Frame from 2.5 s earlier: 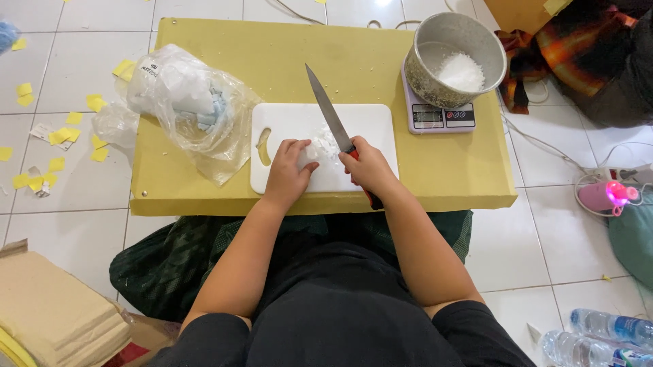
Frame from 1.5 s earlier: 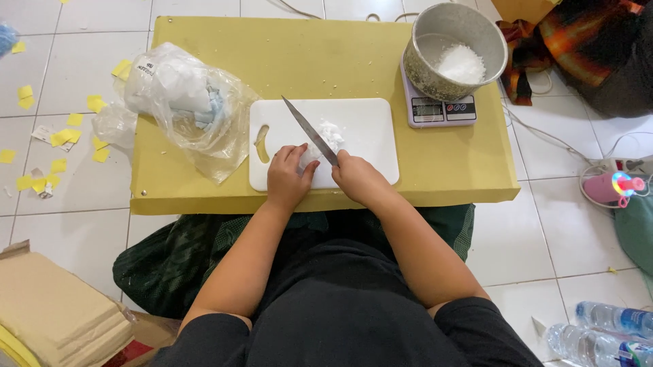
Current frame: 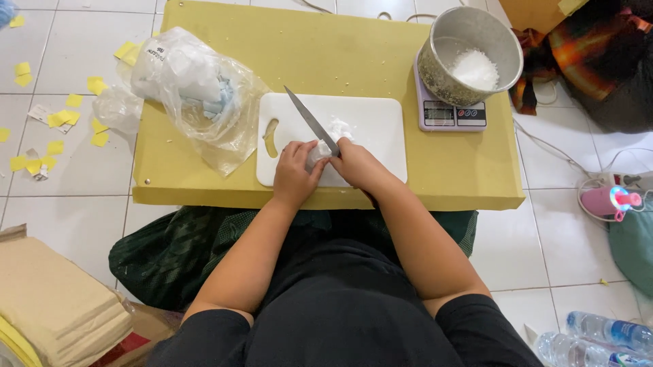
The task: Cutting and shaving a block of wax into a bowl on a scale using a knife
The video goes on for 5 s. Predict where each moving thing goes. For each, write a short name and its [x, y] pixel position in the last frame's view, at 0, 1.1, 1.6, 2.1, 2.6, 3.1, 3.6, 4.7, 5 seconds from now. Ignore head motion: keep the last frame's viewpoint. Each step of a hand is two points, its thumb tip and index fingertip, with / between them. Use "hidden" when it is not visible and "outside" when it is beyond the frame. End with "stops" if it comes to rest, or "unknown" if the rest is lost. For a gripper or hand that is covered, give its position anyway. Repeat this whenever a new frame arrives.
kitchen knife with red and black handle: [329, 143] [337, 150] [338, 149] [333, 144] [328, 143] [325, 143] [340, 138] [343, 154] [343, 152]
white wax block: [317, 154] [319, 158] [319, 155] [320, 155] [318, 155] [319, 153] [307, 149] [308, 144] [311, 143]
left hand: [326, 159]/[316, 143] [327, 159]/[324, 144] [325, 157]/[321, 149] [325, 157]/[322, 149] [325, 155]/[322, 146] [324, 157]/[322, 148] [306, 157]/[308, 136] [316, 152]/[308, 130] [318, 163]/[305, 127]
right hand: [332, 160]/[342, 158] [345, 169]/[350, 164] [348, 165]/[352, 169] [341, 160]/[346, 160] [328, 162]/[341, 155] [321, 167]/[336, 158] [344, 155]/[351, 147] [351, 171]/[353, 164] [349, 170]/[351, 164]

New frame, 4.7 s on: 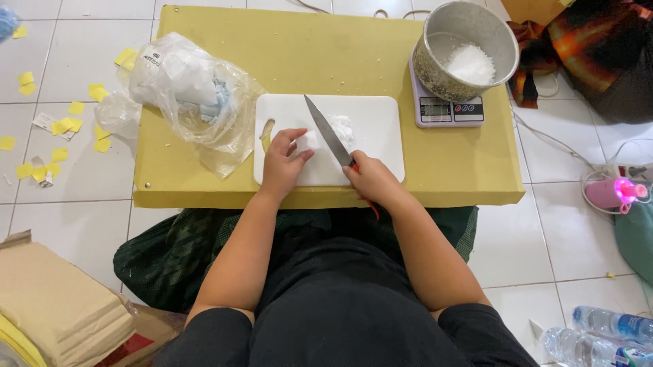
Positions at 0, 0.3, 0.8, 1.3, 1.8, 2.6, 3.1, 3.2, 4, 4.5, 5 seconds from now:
white wax block: [305, 144] [308, 143] [309, 146] [315, 146] [313, 146] [316, 151] [309, 151] [315, 154] stops
left hand: [313, 152]/[305, 130] [315, 163]/[301, 127] [323, 154]/[302, 132] [318, 155]/[311, 133] [317, 148]/[302, 138] [323, 159]/[312, 140] [322, 157]/[305, 136] [332, 165]/[317, 139] [328, 160]/[309, 141] [324, 157]/[320, 147] [323, 157]/[321, 148]

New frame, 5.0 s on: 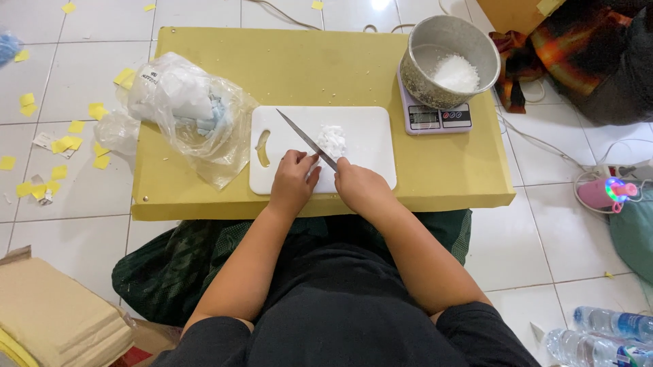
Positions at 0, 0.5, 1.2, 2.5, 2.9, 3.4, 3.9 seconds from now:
kitchen knife with red and black handle: [326, 158] [322, 156] [319, 152] [321, 150] [321, 152] [319, 150] [314, 147]
right hand: [341, 174]/[345, 177] [335, 172]/[338, 172] [326, 169]/[331, 162] [329, 171]/[330, 155] [329, 175]/[333, 164] [326, 171]/[328, 158] [325, 171]/[324, 158]

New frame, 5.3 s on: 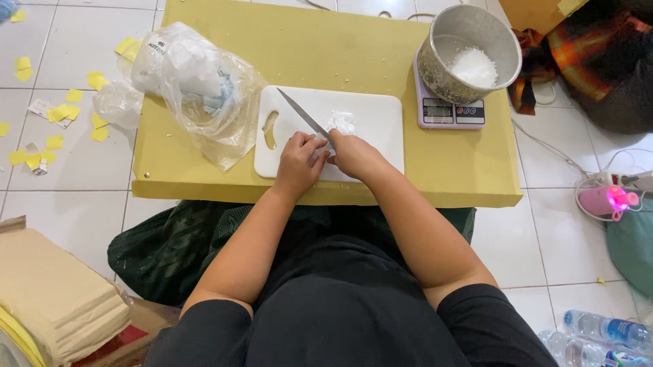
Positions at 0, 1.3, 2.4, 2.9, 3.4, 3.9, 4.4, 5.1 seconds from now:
kitchen knife with red and black handle: [326, 138] [342, 135] [337, 139] [333, 141] [329, 139] [327, 138] [325, 137] [330, 142]
left hand: [327, 151]/[324, 144] [322, 149]/[319, 139] [322, 151]/[314, 137] [322, 151]/[315, 137] [323, 151]/[316, 137] [323, 150]/[315, 136] [323, 150]/[315, 137] [319, 146]/[310, 132]
right hand: [332, 161]/[335, 145] [343, 154]/[350, 135] [348, 157]/[353, 152] [344, 158]/[348, 161] [334, 159]/[343, 160] [333, 156]/[339, 153] [330, 159]/[337, 154] [335, 163]/[345, 155]

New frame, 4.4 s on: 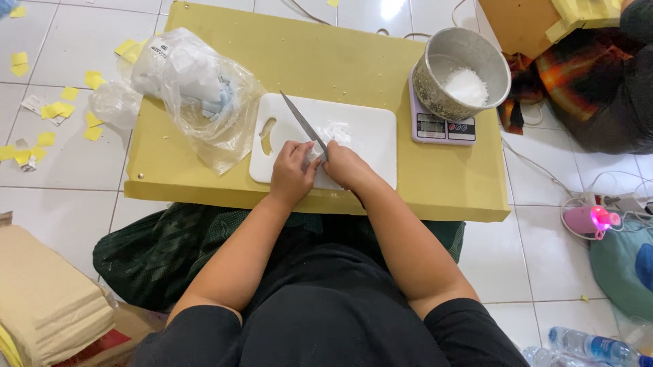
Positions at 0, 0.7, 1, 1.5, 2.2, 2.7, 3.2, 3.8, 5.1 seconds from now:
kitchen knife with red and black handle: [321, 146] [326, 151] [334, 144] [335, 145] [334, 147] [333, 148] [333, 150] [331, 144] [335, 150]
right hand: [325, 168]/[332, 163] [330, 172]/[340, 165] [338, 164]/[345, 149] [338, 165]/[342, 155] [340, 169]/[343, 163] [338, 170]/[340, 165] [339, 169]/[346, 170] [338, 159]/[344, 165] [340, 168]/[343, 165]

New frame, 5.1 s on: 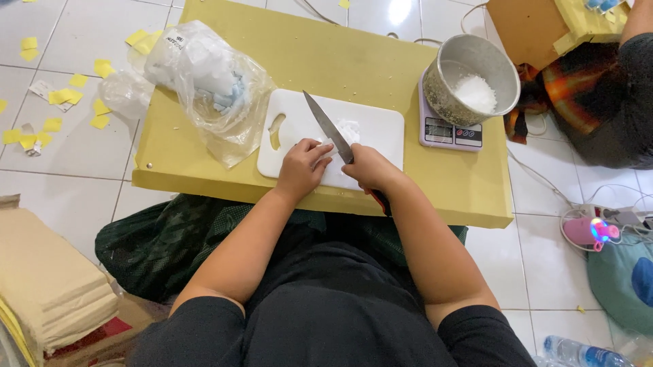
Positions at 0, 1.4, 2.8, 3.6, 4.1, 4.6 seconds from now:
kitchen knife with red and black handle: [344, 150] [341, 145] [331, 144] [339, 145] [341, 148] [337, 152]
white wax block: [324, 155] [318, 148] [321, 155] [307, 153] [316, 153] [320, 155]
left hand: [328, 157]/[331, 148] [327, 150]/[313, 131] [329, 159]/[326, 150] [316, 160]/[309, 140] [332, 159]/[316, 139] [333, 162]/[316, 144]
right hand: [348, 167]/[351, 165] [350, 167]/[354, 159] [343, 169]/[345, 164] [348, 168]/[350, 148] [346, 165]/[354, 157] [344, 173]/[348, 166]

